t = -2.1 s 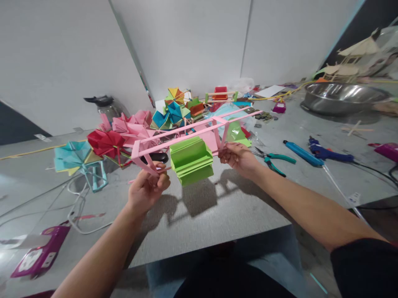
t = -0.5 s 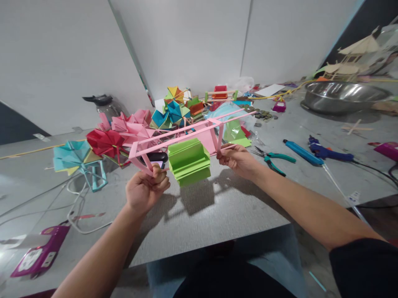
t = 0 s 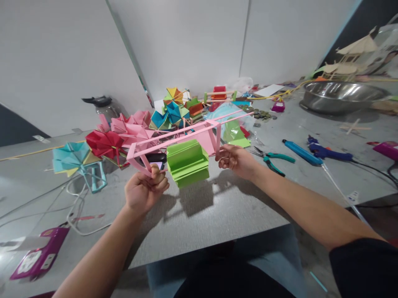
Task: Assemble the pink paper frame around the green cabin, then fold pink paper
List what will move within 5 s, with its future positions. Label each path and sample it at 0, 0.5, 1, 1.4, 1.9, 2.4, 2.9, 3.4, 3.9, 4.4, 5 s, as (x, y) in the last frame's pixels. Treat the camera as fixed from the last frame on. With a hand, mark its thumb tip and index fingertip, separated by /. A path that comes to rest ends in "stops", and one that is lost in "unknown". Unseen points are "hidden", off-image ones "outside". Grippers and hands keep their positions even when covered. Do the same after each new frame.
left hand: (155, 177)/(150, 179) (155, 177)/(149, 179) (155, 176)/(148, 178) (155, 178)/(150, 179) (155, 178)/(151, 179) (156, 178)/(151, 179) (156, 179)/(152, 179) (158, 179)/(151, 180) (153, 169)/(145, 179) (153, 170)/(146, 179) (154, 173)/(147, 179)
right hand: (220, 147)/(219, 153) (219, 150)/(219, 154) (218, 151)/(219, 154) (218, 150)/(219, 154) (215, 153)/(217, 159) (216, 151)/(218, 158) (214, 151)/(212, 156) (215, 151)/(218, 159) (215, 161)/(215, 168) (208, 170)/(215, 174) (215, 157)/(220, 165)

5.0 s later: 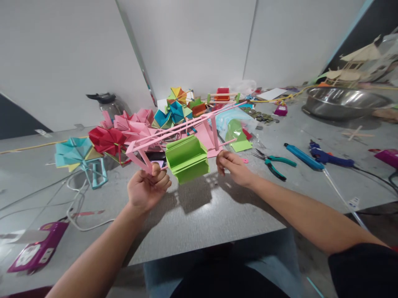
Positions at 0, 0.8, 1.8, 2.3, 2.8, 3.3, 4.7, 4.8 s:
pink paper frame with green folded cabin: (185, 151) (185, 152) (188, 152) (195, 157) (195, 157) (195, 157) (191, 155) (191, 156)
left hand: (156, 171)/(149, 176) (155, 173)/(147, 176) (157, 177)/(155, 178) (163, 179)/(162, 189) (166, 181)/(160, 188) (163, 179)/(160, 183) (159, 177)/(155, 178) (160, 176)/(154, 177)
right hand: (218, 157)/(222, 166) (211, 164)/(216, 166) (213, 160)/(221, 167) (215, 157)/(221, 152) (216, 154)/(220, 153) (219, 153)/(224, 143) (221, 152)/(230, 143) (222, 152)/(230, 143)

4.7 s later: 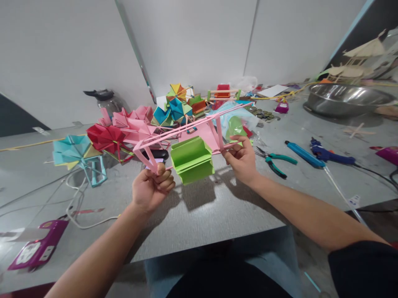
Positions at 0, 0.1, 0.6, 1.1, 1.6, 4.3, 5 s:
pink paper frame with green folded cabin: (191, 153) (191, 153) (189, 153) (187, 151) (190, 153) (193, 155) (184, 146)
left hand: (159, 175)/(154, 176) (159, 174)/(154, 175) (158, 173)/(153, 175) (158, 171)/(151, 174) (159, 171)/(153, 174) (163, 177)/(158, 189) (155, 176)/(152, 178)
right hand: (221, 150)/(231, 141) (222, 150)/(231, 140) (226, 148)/(231, 128) (225, 147)/(228, 146) (222, 151)/(225, 151) (216, 166)/(207, 151) (220, 155)/(217, 144)

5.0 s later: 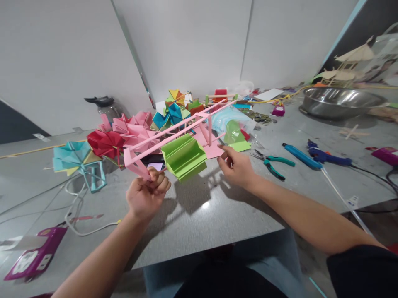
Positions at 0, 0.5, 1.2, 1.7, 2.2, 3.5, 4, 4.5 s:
left hand: (154, 180)/(151, 183) (154, 177)/(150, 182) (156, 171)/(149, 182) (157, 177)/(150, 181) (157, 178)/(151, 182) (157, 180)/(151, 181) (157, 176)/(150, 181) (155, 181)/(150, 181)
right hand: (219, 159)/(216, 148) (222, 154)/(224, 157) (217, 161)/(221, 159) (219, 161)/(222, 160) (221, 162)/(226, 160) (216, 164)/(222, 167) (212, 160)/(216, 158) (209, 166)/(215, 169)

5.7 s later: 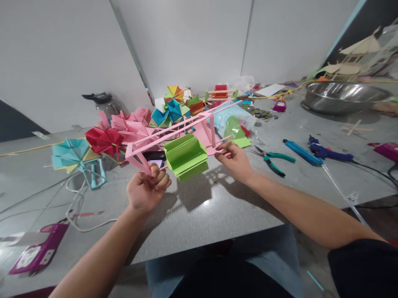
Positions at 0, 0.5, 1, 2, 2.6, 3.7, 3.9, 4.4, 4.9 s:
pink paper frame with green folded cabin: (185, 150) (190, 153) (190, 153) (183, 151) (186, 152) (180, 149) (176, 146) (172, 142) (184, 151)
left hand: (155, 175)/(149, 177) (158, 179)/(153, 179) (157, 179)/(151, 178) (153, 172)/(146, 177) (155, 176)/(149, 178) (152, 170)/(143, 176) (149, 166)/(140, 175) (147, 169)/(139, 172) (154, 173)/(146, 177)
right hand: (214, 153)/(217, 151) (213, 151)/(214, 156) (211, 155)/(216, 160) (214, 151)/(216, 153) (219, 150)/(221, 152) (235, 134)/(235, 148) (228, 137)/(230, 152) (211, 179)/(214, 176) (216, 151)/(217, 151)

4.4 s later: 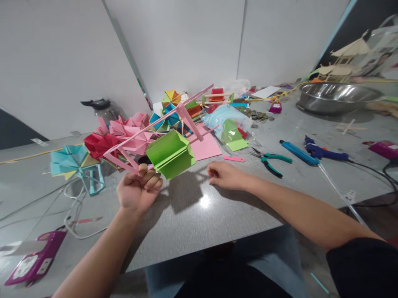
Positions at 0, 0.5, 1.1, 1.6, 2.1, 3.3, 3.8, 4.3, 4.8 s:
pink paper frame with green folded cabin: (169, 147) (181, 155) (176, 153) (180, 154) (185, 161) (176, 157) (182, 162) stops
left hand: (144, 174)/(136, 177) (152, 177)/(143, 182) (148, 177)/(140, 181) (148, 178)/(140, 180) (150, 179)/(142, 180) (142, 176)/(135, 179) (145, 179)/(136, 180) (147, 179)/(138, 179) (147, 179)/(139, 181)
right hand: (209, 182)/(212, 179) (213, 153)/(214, 153) (219, 152)/(223, 154) (230, 136)/(232, 135) (216, 159)/(217, 160) (226, 144)/(231, 141) (218, 163)/(217, 161) stops

